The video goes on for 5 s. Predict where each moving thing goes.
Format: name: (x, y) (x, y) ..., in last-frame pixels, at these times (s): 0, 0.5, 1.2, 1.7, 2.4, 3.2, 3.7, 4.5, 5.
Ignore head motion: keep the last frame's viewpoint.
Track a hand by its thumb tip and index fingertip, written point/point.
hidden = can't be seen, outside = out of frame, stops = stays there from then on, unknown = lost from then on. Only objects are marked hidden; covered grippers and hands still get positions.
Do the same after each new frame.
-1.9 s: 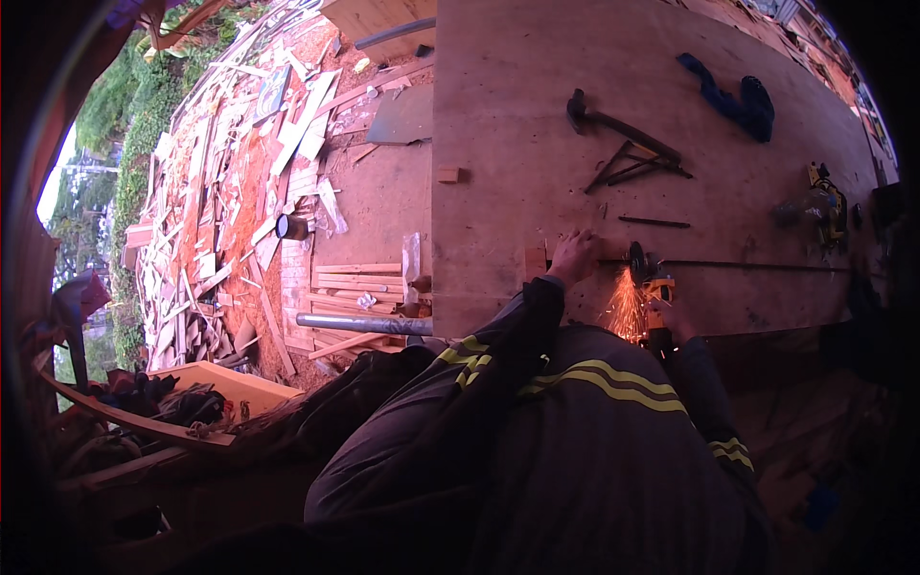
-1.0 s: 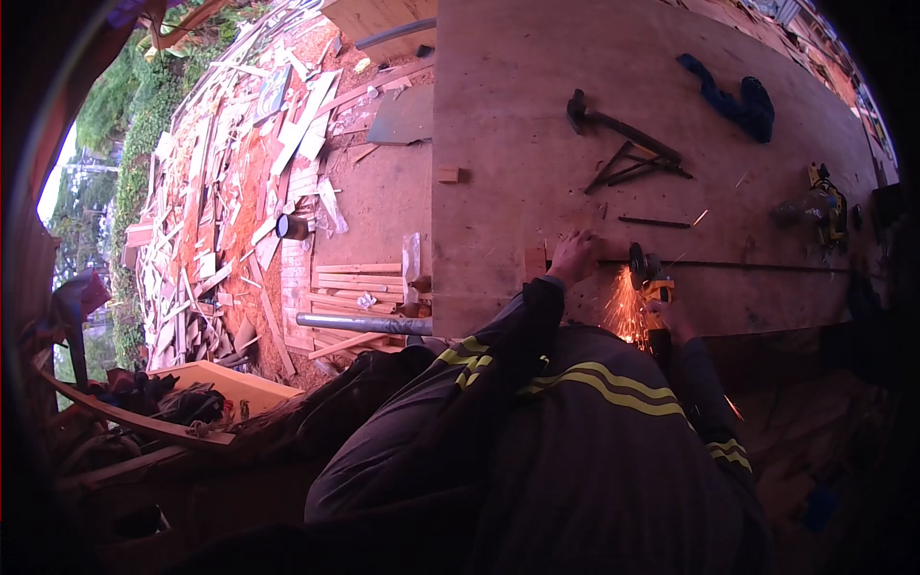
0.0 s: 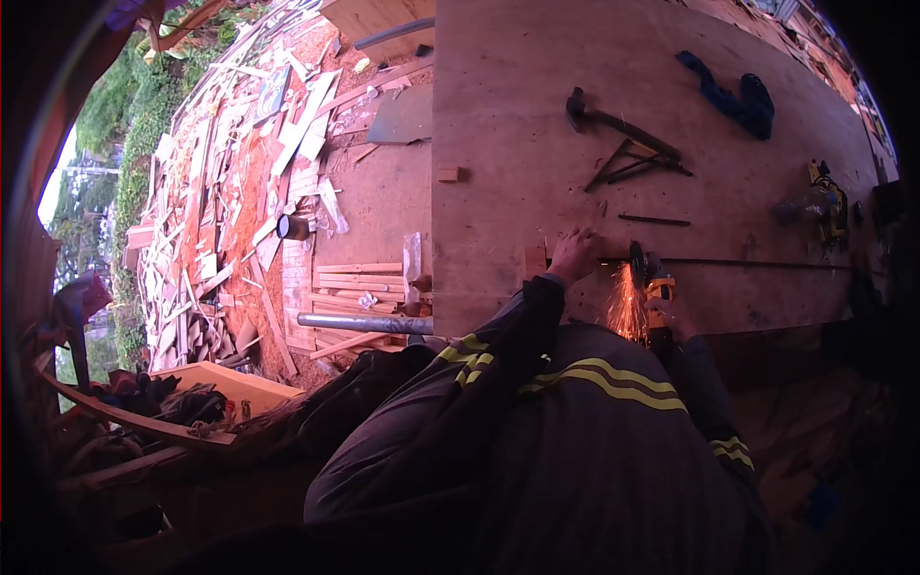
yellow angle grinder: (658, 289) (659, 287) (659, 288) (661, 287) (659, 286) (659, 286) (660, 288) (671, 294) (706, 308)
left hand: (593, 261)/(598, 241) (595, 263)/(601, 239) (593, 260)/(600, 240) (594, 259)/(601, 239) (594, 260)/(601, 240) (593, 260)/(599, 239) (594, 259)/(600, 241) (593, 259)/(596, 239) (587, 278)/(588, 262)
right hand: (649, 303)/(649, 302) (649, 303)/(649, 304) (650, 304)/(650, 303) (649, 302)/(651, 304) (650, 302)/(649, 302) (650, 300)/(649, 302) (649, 303)/(650, 303) (663, 309)/(661, 307) (699, 317)/(695, 313)

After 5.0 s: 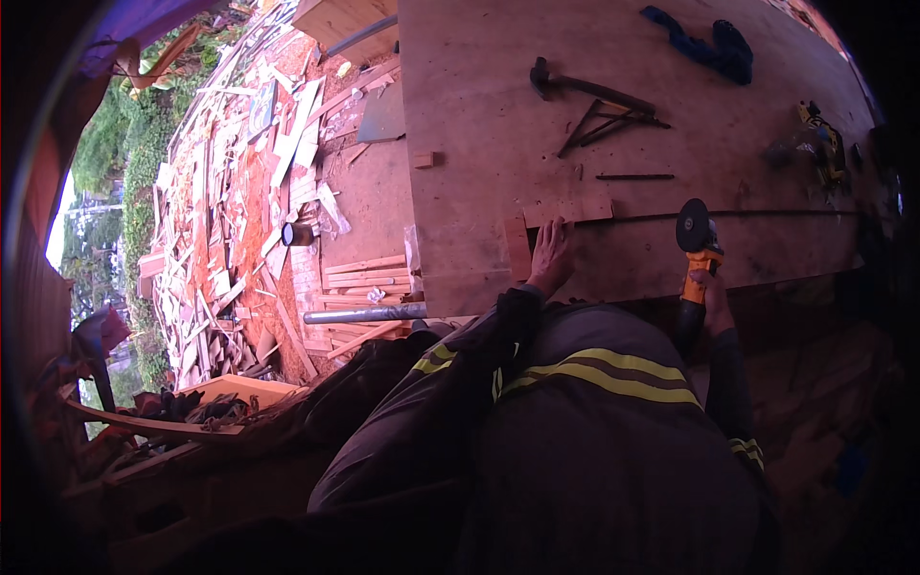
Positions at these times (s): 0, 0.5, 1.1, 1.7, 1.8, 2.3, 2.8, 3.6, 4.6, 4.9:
yellow angle grinder: (701, 263) (738, 249) (765, 241) (757, 230) (757, 231) (746, 229) (750, 235) (749, 245) (728, 250) (710, 259)
long steel rebar rod: (722, 214) (706, 214) (703, 218) (701, 219) (703, 223) (708, 228) (711, 198) (724, 228) (679, 217) (667, 217)
short steel rebar piece: hidden hidden hidden hidden hidden hidden (600, 234) (586, 131) (597, 135) (597, 135)
left hand: (574, 245)/(572, 228) (639, 252)/(647, 230) (655, 227)/(654, 224) (575, 238)/(571, 229) (576, 242)/(574, 234) (612, 249)/(586, 255) (599, 223)/(604, 248) (613, 168)/(611, 153) (575, 243)/(569, 228) (581, 256)/(581, 234)
right hand: (695, 274)/(691, 269) (735, 261)/(729, 257) (764, 251)/(758, 250) (756, 241)/(751, 242) (755, 239)/(749, 240) (744, 239)/(737, 241) (747, 244)/(739, 244) (746, 256)/(740, 253) (726, 260)/(721, 259) (703, 269)/(699, 268)

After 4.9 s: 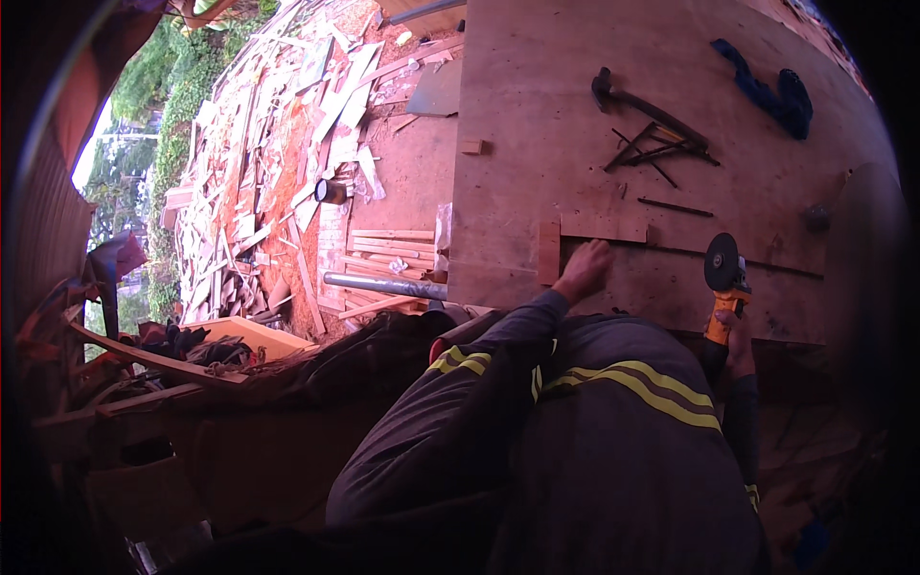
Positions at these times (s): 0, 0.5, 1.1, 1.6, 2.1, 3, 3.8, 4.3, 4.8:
yellow angle grinder: (727, 303) (728, 302) (706, 304) (675, 281) stops
long steel rebar rod: (696, 253) (700, 253) (730, 257) (736, 254) (735, 255) (744, 259) stops
left hand: (605, 272)/(609, 251) (605, 269)/(606, 261) (609, 247)/(609, 221) (602, 244)/(605, 220) stops
right hand: (719, 312)/(715, 310) (721, 312)/(717, 310) (698, 313)/(698, 309) (666, 293)/(666, 290) stops

